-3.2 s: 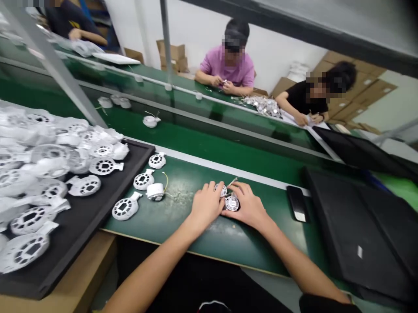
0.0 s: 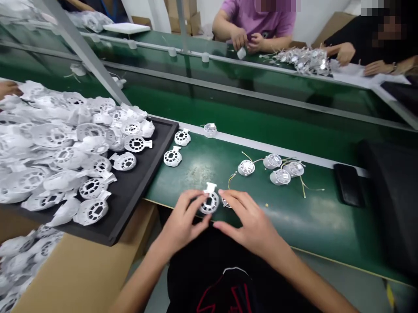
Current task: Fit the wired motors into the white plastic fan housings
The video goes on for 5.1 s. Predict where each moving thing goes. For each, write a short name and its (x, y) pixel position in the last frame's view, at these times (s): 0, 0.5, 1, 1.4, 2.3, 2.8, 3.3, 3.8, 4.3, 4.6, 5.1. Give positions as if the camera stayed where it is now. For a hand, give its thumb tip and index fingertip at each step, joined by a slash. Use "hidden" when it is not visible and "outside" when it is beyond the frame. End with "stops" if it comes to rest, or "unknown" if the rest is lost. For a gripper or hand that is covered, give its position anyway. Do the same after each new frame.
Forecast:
wired motor: (227, 202) (232, 199) (231, 198) (231, 200) (159, 105) stops
wired motor: (210, 130) (210, 130) (210, 130) (210, 130) (212, 129) (219, 193) (220, 195) (222, 194) (225, 198) (226, 196) (213, 203)
white plastic fan housing: (208, 202) (231, 199) (231, 198) (230, 200) (159, 105) stops
left hand: (206, 215)/(208, 197) (229, 210)/(223, 179) (226, 209)/(221, 178) (226, 205)/(229, 189) (217, 132)/(214, 125) (218, 196)/(223, 191) (216, 197)/(224, 187) (217, 198)/(224, 187) (225, 207)/(226, 191) (230, 207)/(225, 188) (203, 204)/(192, 185)
right hand: (222, 221)/(219, 196) (227, 212)/(231, 190) (225, 209)/(227, 189) (224, 208)/(226, 191) (245, 174)/(237, 165) (231, 184)/(222, 178) (228, 189)/(228, 192) (231, 188)/(231, 193) (237, 185)/(233, 179) (224, 202)/(223, 194) (225, 200)/(220, 197)

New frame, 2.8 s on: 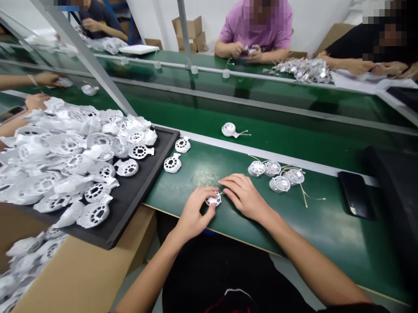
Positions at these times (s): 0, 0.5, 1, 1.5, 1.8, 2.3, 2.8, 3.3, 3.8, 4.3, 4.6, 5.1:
wired motor: (257, 168) (257, 168) (257, 168) (257, 168) (257, 168) (257, 168) (257, 168) (257, 168) (257, 168) (257, 168) (241, 175) (230, 187)
wired motor: (213, 199) (214, 201) (216, 201) (218, 204) (219, 202) (206, 208) (209, 203) (212, 198) (212, 197) (234, 184) (227, 128) (221, 126)
white plastic fan housing: (93, 214) (93, 214) (93, 214) (93, 214) (93, 214) (93, 214) (210, 212) (218, 201) (216, 200) (232, 186) (226, 129) (221, 126)
left hand: (214, 202)/(219, 198) (212, 203)/(220, 193) (213, 204)/(221, 194) (221, 214)/(223, 197) (226, 214)/(222, 195) (199, 210)/(189, 190) (193, 214)/(191, 197) (215, 213)/(208, 183) (217, 213)/(208, 181) (228, 182)/(231, 177) (227, 134)/(225, 126) (233, 197)/(237, 179)
right hand: (227, 191)/(219, 184) (225, 196)/(225, 199) (228, 195)/(229, 200) (233, 192)/(229, 186) (220, 208)/(220, 201) (221, 206)/(217, 204) (214, 224)/(208, 198) (214, 214)/(218, 193) (214, 213)/(215, 194) (228, 198)/(229, 177) (247, 180)/(248, 173) (234, 188)/(235, 185)

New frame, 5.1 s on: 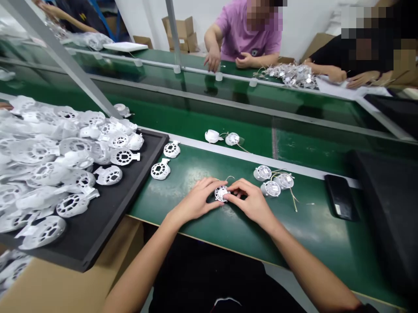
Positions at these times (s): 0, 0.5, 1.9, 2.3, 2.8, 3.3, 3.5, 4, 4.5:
wired motor: (221, 194) (222, 194) hidden (220, 197) (220, 196) (224, 143) (231, 129) (146, 115) (146, 115)
wired motor: (233, 139) (233, 139) (233, 139) (233, 139) (233, 139) (233, 139) (233, 139) (163, 116) (212, 208)
white plastic fan housing: (160, 170) (160, 170) (213, 209) (220, 197) (220, 196) (224, 143) (231, 129) (146, 115) (146, 115)
left hand: (224, 205)/(228, 186) (227, 206)/(225, 186) (203, 218)/(204, 204) (215, 207)/(213, 179) (215, 210)/(216, 182) (228, 145)/(227, 142) (232, 135)/(232, 128) (174, 118)/(171, 111) (217, 215)/(210, 200)
right hand: (226, 197)/(227, 193) (225, 195)/(222, 192) (213, 222)/(210, 192) (219, 207)/(218, 189) (216, 207)/(216, 191) (231, 188)/(236, 165) (228, 192)/(228, 171) (228, 191)/(226, 175) (210, 214)/(222, 207)

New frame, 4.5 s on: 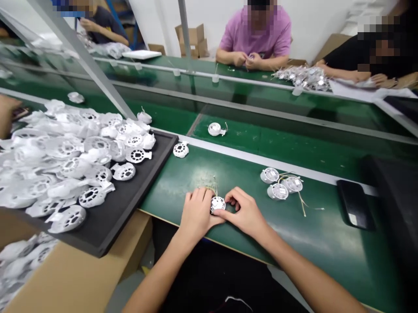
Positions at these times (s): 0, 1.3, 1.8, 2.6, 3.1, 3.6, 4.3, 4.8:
wired motor: (270, 176) (270, 176) (270, 176) (270, 176) (270, 176) (255, 179) (234, 184) (247, 179)
wired motor: (217, 205) (217, 207) (220, 209) (219, 204) (221, 206) (235, 129) (171, 128) (171, 128)
wired motor: hidden hidden hidden (211, 133) (211, 133) (211, 133) (176, 123) (217, 200)
white plastic fan housing: (181, 150) (181, 150) (189, 173) (218, 203) (222, 205) (235, 129) (171, 128) (171, 128)
left hand: (222, 214)/(216, 198) (216, 208)/(215, 187) (196, 182)/(195, 166) (216, 216)/(208, 184) (216, 206)/(219, 196) (242, 137)/(239, 132) (184, 127)/(180, 120) (222, 201)/(215, 191)
right hand: (216, 212)/(227, 205) (220, 209)/(217, 206) (232, 204)/(224, 190) (219, 215)/(217, 197) (215, 216)/(218, 197) unknown

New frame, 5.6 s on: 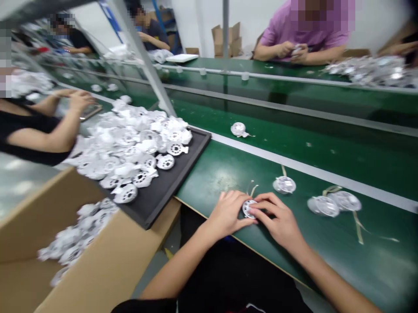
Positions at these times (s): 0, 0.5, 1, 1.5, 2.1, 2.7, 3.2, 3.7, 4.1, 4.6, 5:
wired motor: (284, 184) (284, 184) (284, 184) (284, 184) (284, 184) (262, 191) (263, 191) (264, 190) (264, 191) (265, 186) (280, 182)
wired motor: (250, 209) (249, 209) (250, 208) (251, 207) (267, 207) (281, 130) (271, 122) stops
wired motor: hidden hidden hidden hidden hidden (248, 115) (248, 115) (248, 115) (248, 115) (225, 97) (232, 202)
white plastic fan housing: (125, 194) (143, 192) (256, 208) (251, 207) (266, 207) (282, 130) (271, 122) stops
white plastic fan housing: (175, 149) (175, 149) (175, 149) (175, 149) (175, 149) (175, 149) (185, 138) (220, 160) (209, 160) stops
left hand: (258, 223)/(254, 201) (150, 201)/(148, 197) (245, 222)/(245, 207) (243, 216)/(244, 189) (249, 203)/(251, 196) (257, 139)/(262, 132) (190, 134)/(188, 128) (217, 157)/(215, 150) (209, 137)/(208, 129) (206, 120)/(201, 110) (235, 214)/(234, 189)
right hand: (252, 210)/(249, 210) (263, 208)/(257, 200) (254, 221)/(259, 194) (250, 217)/(247, 198) (251, 215)/(252, 198) (265, 199)/(262, 182) (268, 198)/(267, 179) (271, 199)/(268, 182) (273, 196)/(269, 180) (267, 196)/(260, 183) (255, 201)/(249, 193)

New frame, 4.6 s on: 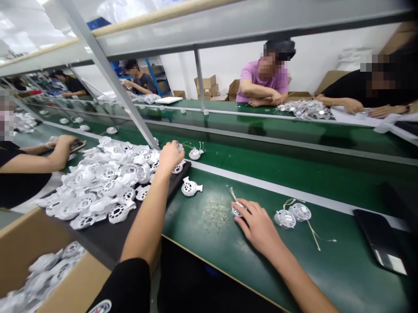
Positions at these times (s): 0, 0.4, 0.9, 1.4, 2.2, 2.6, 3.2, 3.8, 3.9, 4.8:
wired motor: (238, 209) (249, 203) (249, 203) (249, 203) (249, 203) (249, 203) (249, 203) (249, 203) (249, 203) (253, 201)
wired motor: (180, 148) (196, 226) (201, 241) (202, 240) (202, 242) (204, 239) (204, 238) (204, 237) (202, 236) (220, 163)
white plastic fan housing: (189, 188) (189, 188) (189, 188) (189, 188) (189, 188) (189, 188) (189, 188) (189, 188) (189, 188) (275, 251)
white plastic fan housing: hidden hidden hidden hidden (222, 217) (241, 237) (209, 239) (207, 238) (206, 238) (220, 163)
left hand: (184, 153)/(180, 146) (212, 241)/(209, 215) (216, 254)/(215, 230) (218, 257)/(217, 236) (219, 254)/(214, 230) (215, 252)/(208, 221) (216, 256)/(207, 219) (211, 256)/(213, 229) (207, 243)/(210, 229) (256, 197)/(255, 191)
right hand: (239, 218)/(232, 206) (227, 224)/(222, 217) (210, 247)/(211, 240) (216, 245)/(213, 244) (213, 219)/(220, 203) (238, 246)/(238, 221) (208, 255)/(210, 230) (208, 253)/(209, 232) (207, 250)/(207, 230) (271, 259)/(274, 254)

